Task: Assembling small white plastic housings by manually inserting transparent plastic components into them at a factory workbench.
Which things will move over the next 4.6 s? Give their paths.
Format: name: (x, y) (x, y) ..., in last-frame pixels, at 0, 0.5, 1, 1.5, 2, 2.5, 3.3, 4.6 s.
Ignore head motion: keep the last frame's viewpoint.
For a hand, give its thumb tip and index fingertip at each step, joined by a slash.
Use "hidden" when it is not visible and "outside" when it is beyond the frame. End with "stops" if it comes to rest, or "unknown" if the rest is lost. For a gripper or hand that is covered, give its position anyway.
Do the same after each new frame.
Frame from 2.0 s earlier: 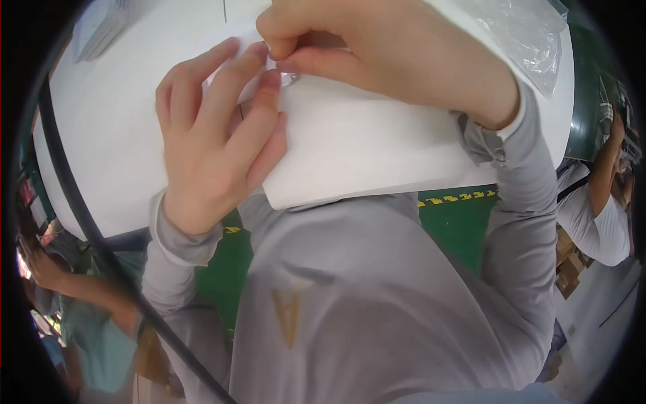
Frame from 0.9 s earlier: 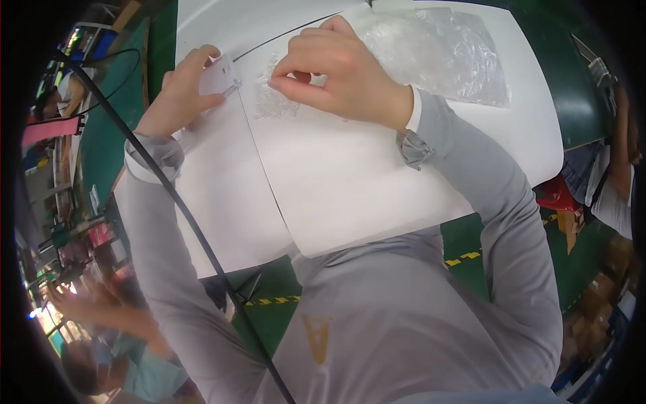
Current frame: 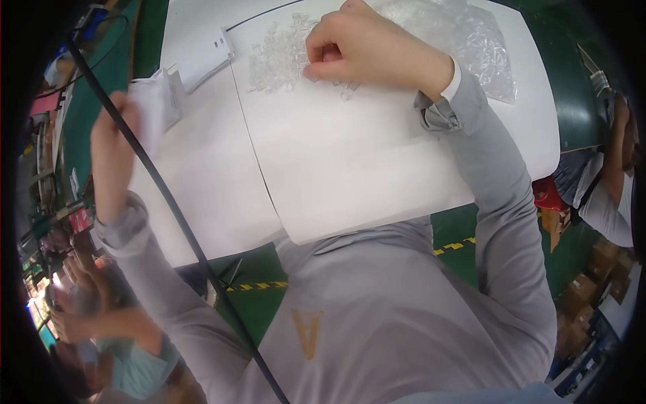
white plastic housing: (149, 109) (295, 153) (295, 153) (295, 153) (295, 153) (295, 153) (308, 150) (295, 135)
small transparent plastic insert: (306, 71) (290, 56) (281, 89) (283, 87) (290, 90) (275, 121) (315, 110) (297, 101)
left hand: (137, 111)/(139, 110) (265, 84)/(273, 87) (270, 88)/(284, 82) (270, 89)/(282, 88) (282, 98)/(287, 96) (261, 127)/(287, 126) (303, 132)/(296, 120) (293, 127)/(286, 109)
right hand: (321, 66)/(330, 62) (306, 67)/(314, 60) (296, 89)/(277, 79) (297, 95)/(281, 85) (306, 97)/(299, 85) (292, 126)/(270, 115) (327, 113)/(320, 103) (312, 106)/(309, 100)

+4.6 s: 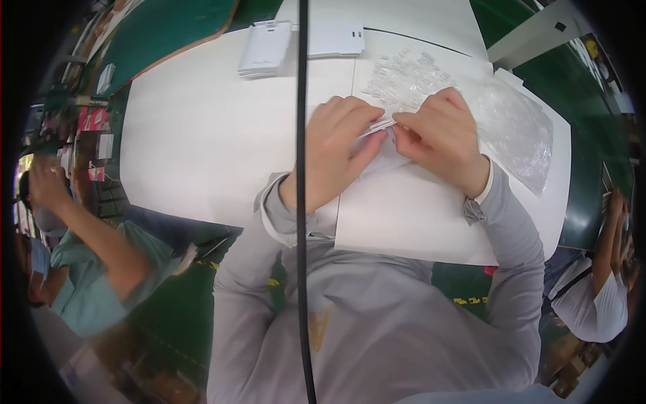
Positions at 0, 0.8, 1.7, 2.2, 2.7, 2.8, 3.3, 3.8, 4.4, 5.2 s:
white plastic housing: (378, 147) (359, 161) (353, 25) (349, 34) stops
white plastic housing: (264, 46) (264, 46) (264, 46) (264, 46) (244, 32) (238, 16) (404, 154) stops
left hand: (375, 139)/(381, 122) (350, 195)/(370, 169) (316, 45)/(337, 1) (257, 21)/(240, 8) (218, 40)/(209, 49) (214, 37)/(211, 42) (388, 94)/(390, 91) (412, 92)/(421, 96) (378, 56)/(388, 63) (404, 81)/(415, 87)
right hand: (400, 130)/(403, 125) (380, 169)/(377, 151) (389, 129)/(395, 108) (407, 93)/(409, 91) (388, 107)/(389, 105) (385, 103)/(386, 101) (418, 80)/(418, 73) (421, 105)/(422, 87) (441, 94)/(440, 90) (427, 96)/(423, 82)

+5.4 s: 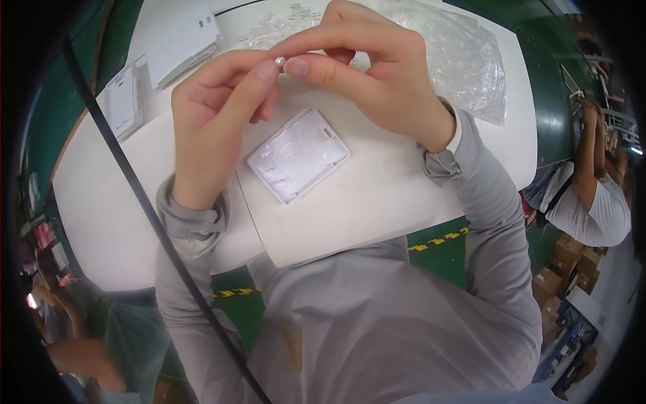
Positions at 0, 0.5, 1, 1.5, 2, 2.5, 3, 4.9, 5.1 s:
white plastic housing: (299, 156) (299, 156) (289, 149) (291, 147) (292, 149) (297, 151) (285, 152) (165, 31) (172, 37)
small transparent plastic insert: (281, 63) (308, 41) (300, 104) (303, 105) (304, 102) (310, 104) hidden hidden hidden
left hand: (266, 71)/(283, 65) (291, 97)/(285, 84) (283, 116)/(278, 104) (289, 117)/(285, 105) (291, 117)/(284, 111) (295, 120)/(287, 111) (294, 121)/(291, 109) (167, 52)/(159, 11) (167, 55)/(158, 16)
right hand: (295, 71)/(278, 46) (320, 51)/(306, 32) (316, 104)/(300, 97) (319, 106)/(314, 99) (321, 107)/(307, 99) (325, 111)/(322, 105) (326, 113)/(319, 99) (287, 132)/(293, 126) (286, 137)/(293, 130)

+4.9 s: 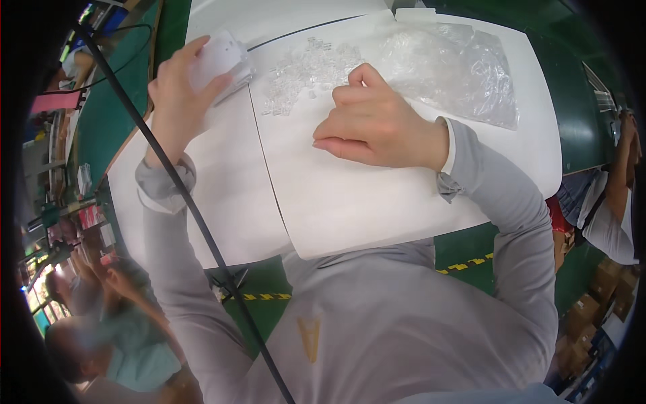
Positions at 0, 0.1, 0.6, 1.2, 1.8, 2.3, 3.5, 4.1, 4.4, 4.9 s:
white plastic housing: hidden hidden (176, 115) (314, 167) (314, 168) (314, 168) (327, 172) (327, 156) (329, 158) (331, 163)
small transparent plastic insert: hidden hidden hidden (315, 91) (313, 110) (317, 117) (353, 76) (336, 117) (341, 121) (339, 127)
left hand: (218, 77)/(206, 41) (219, 78)/(206, 45) (165, 116)/(155, 120) (284, 144)/(280, 142) (301, 109)/(320, 99) (308, 114)/(316, 113) (325, 155)/(332, 145) (310, 144)/(306, 139) (313, 146)/(311, 140) (313, 148)/(315, 133)
right hand: (322, 144)/(326, 138) (321, 148)/(326, 142) (331, 111)/(335, 107) (317, 97)/(322, 88) (322, 117)/(318, 101) (325, 129)/(318, 112) (353, 85)/(351, 74) (346, 118)/(351, 113) (353, 121)/(359, 117) (350, 130)/(357, 126)

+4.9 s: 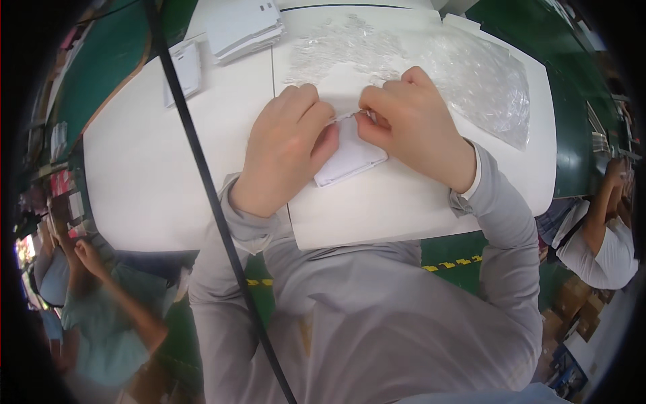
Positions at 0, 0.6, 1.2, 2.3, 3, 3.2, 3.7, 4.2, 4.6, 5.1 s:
white plastic housing: (346, 149) (308, 151) (298, 147) (244, 19) stops
white plastic housing: (184, 72) (184, 72) (184, 72) (184, 72) (184, 72) (174, 74) (164, 90) (353, 155) stops
small transparent plastic insert: hidden hidden hidden hidden hidden hidden hidden hidden (376, 87) (366, 72)
left hand: (325, 131)/(332, 114) (307, 177)/(309, 154) (311, 185)/(324, 170) (239, 38)/outside (206, 39)/(190, 6) (164, 69)/(153, 80) (154, 91)/(157, 93) (359, 79)/(348, 81) (337, 61)/(320, 73) (359, 67)/(368, 72)
right hand: (366, 119)/(376, 116) (341, 152)/(335, 146) (335, 164)/(332, 152) (344, 83)/(355, 87) (338, 96)/(351, 98) (337, 99)/(350, 100) (357, 63)/(366, 62) (393, 65)/(390, 59) (381, 95)/(390, 87) (374, 71)/(369, 60)

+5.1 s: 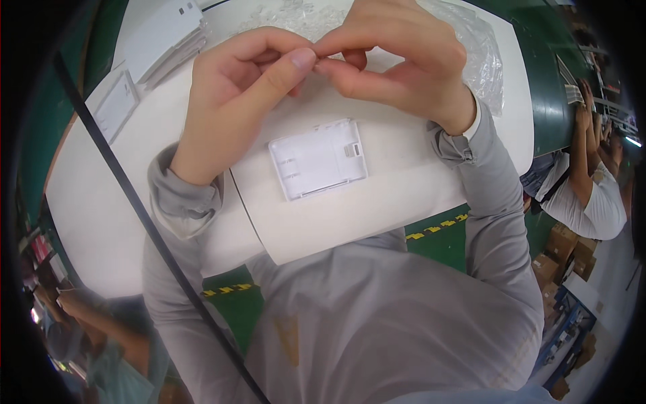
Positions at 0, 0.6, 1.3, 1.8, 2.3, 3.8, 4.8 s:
white plastic housing: (318, 160) (321, 161) (313, 127) (307, 117) (261, 142) (147, 37) (158, 33)
white plastic housing: (115, 106) (115, 106) (115, 106) (115, 106) (115, 106) hidden (97, 146)
small transparent plastic insert: (315, 61) (339, 5) hidden hidden hidden hidden hidden
left hand: (305, 57)/(317, 59) (326, 121)/(323, 103) (317, 98)/(306, 90) (311, 94)/(303, 93) (293, 173)/(289, 167) (149, 61)/(131, 20) (99, 169)/(98, 161)
right hand: (324, 57)/(317, 45) (349, 11)/(348, 4) (347, 83)/(355, 78) (348, 77)/(340, 71) (328, 143)/(314, 140) (290, 98)/(288, 97) (296, 78)/(293, 75)

